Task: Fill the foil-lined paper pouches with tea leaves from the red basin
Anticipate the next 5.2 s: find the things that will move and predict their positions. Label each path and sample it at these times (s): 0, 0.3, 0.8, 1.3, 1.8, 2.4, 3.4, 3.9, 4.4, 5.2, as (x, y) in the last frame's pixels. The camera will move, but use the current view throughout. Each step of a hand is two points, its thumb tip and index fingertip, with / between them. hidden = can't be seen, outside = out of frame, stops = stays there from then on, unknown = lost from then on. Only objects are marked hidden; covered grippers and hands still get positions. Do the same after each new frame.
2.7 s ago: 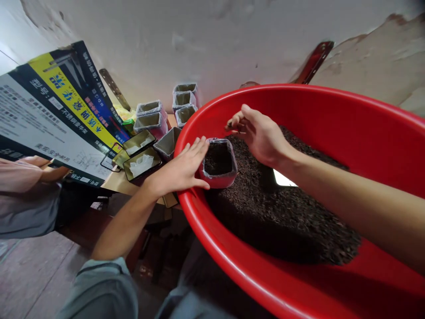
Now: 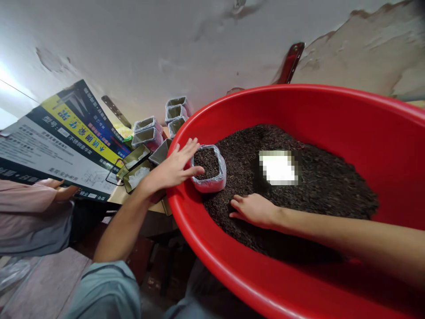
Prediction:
red rectangular tea tin: (209, 172) (209, 172) (209, 172) (212, 176) (216, 169) (217, 164) (205, 172) stops
clear plastic liner bag: (209, 167) (209, 167) (209, 167) (212, 167) (213, 163) (215, 159) (216, 146) (213, 144) (219, 144) (207, 145)
left hand: (207, 168)/(203, 144) (176, 166)/(185, 151) (187, 172)/(188, 155) (229, 159)/(198, 133) (214, 169)/(203, 136) (209, 136)/(213, 155) (192, 124)/(190, 116) (203, 156)/(208, 156) (198, 147)/(201, 146) (181, 134)/(182, 135)
right hand: (231, 212)/(237, 209) (225, 152)/(235, 169) (196, 105)/(198, 134) (242, 129)/(232, 133) (263, 150)/(266, 141) (244, 148)/(240, 153) (230, 218)/(222, 209) (217, 147)/(212, 151) (232, 218)/(221, 210) (216, 157)/(213, 160)

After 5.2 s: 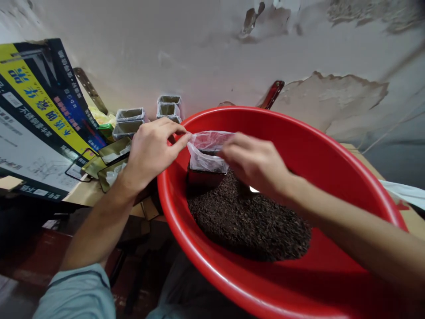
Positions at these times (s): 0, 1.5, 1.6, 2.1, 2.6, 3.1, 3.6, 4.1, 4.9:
red rectangular tea tin: (207, 173) (207, 173) (207, 173) (205, 170) (207, 177) (203, 177) (200, 181) (208, 183) (212, 181)
clear plastic liner bag: (210, 150) (215, 153) (211, 154) (198, 157) (201, 162) (204, 169) (208, 172) (223, 173) (215, 172)
left hand: (190, 134)/(189, 135) (209, 153)/(215, 154) (207, 158)/(214, 162) (188, 170)/(200, 152) (196, 185)/(204, 151) (193, 166)/(215, 168) (205, 180)/(226, 172) (208, 174)/(224, 177) (203, 186)/(207, 160)

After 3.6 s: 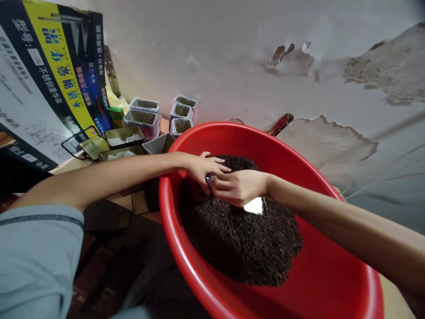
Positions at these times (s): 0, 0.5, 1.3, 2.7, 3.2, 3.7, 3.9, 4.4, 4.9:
red rectangular tea tin: (201, 187) (207, 191) (212, 189) (206, 187) (207, 191) (214, 185) (213, 182) stops
black tin lid with gold inside: (254, 205) (254, 205) (254, 205) (254, 205) (254, 205) (254, 205) (254, 198) (257, 188) (261, 201)
clear plastic liner bag: (210, 180) (224, 184) (215, 181) (212, 180) (222, 184) (223, 185) (216, 179) (214, 176) (211, 178)
left hand: (205, 187)/(225, 185) (207, 182)/(222, 189) (201, 192)/(209, 168) (205, 192)/(216, 173) (223, 179)/(224, 183) (222, 200)/(219, 194) (224, 203)/(217, 197) (223, 200)/(217, 197) (215, 209)/(217, 192)
right hand: (218, 195)/(217, 195) (228, 169)/(231, 175) (225, 193)/(231, 190) (220, 195)/(227, 198) (234, 185)/(231, 184) (230, 194)/(223, 194) (249, 186)/(243, 182) (277, 195)/(267, 189) (253, 210)/(257, 199)

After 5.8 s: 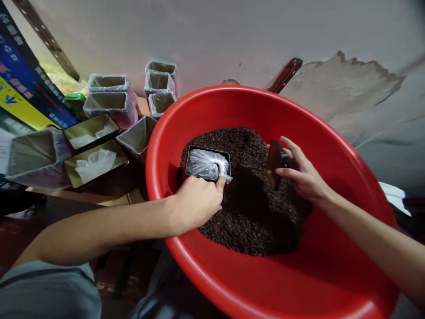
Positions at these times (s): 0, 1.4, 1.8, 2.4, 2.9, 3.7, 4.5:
red rectangular tea tin: (208, 168) (201, 168) (200, 174) (195, 171) (200, 174) (211, 174) outside
black tin lid with gold inside: (276, 165) (199, 162) (198, 166) (202, 160) (204, 163) (215, 164) hidden
clear plastic liner bag: (208, 165) (198, 173) (199, 170) hidden hidden hidden hidden
left hand: (218, 206)/(220, 175) (199, 165)/(198, 156) (194, 168)/(197, 152) (194, 169)/(195, 139) (188, 172)/(191, 151) (212, 166)/(218, 146) unknown
right hand: (272, 167)/(277, 139) (193, 179)/(195, 158) (191, 183)/(195, 157) (201, 177)/(202, 142) (203, 176)/(206, 144) (218, 189)/(223, 136) (269, 197)/outside

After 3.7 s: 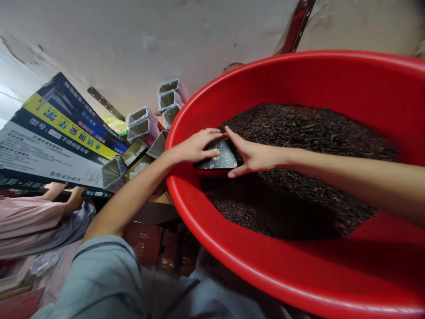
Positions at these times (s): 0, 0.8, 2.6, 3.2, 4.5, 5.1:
red rectangular tea tin: (218, 163) (258, 160) outside stops
black tin lid with gold inside: (218, 154) (207, 169) outside stops
red rectangular tea tin: (139, 168) (139, 168) (139, 168) (145, 178) (224, 135) (213, 163)
clear plastic liner bag: (139, 169) (139, 169) (139, 169) hidden (218, 133) (211, 161)
right hand: (226, 176)/(222, 127) (256, 172)/(342, 77) unknown

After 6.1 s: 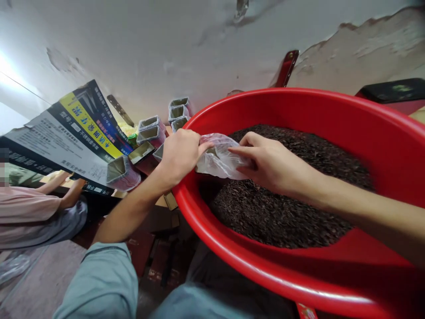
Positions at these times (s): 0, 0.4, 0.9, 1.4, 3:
red rectangular tea tin: (219, 172) (216, 163) (213, 163) (210, 164) (207, 165)
clear plastic liner bag: (220, 157) (215, 159) (213, 161) (210, 162) (207, 163)
left hand: (210, 146)/(199, 150) (193, 160)/(205, 148) (195, 168)/(205, 149) (201, 170)/(202, 149) (202, 133)/(203, 133)
right hand: (242, 166)/(227, 156) (235, 170)/(229, 157) (231, 172)/(223, 153) unknown

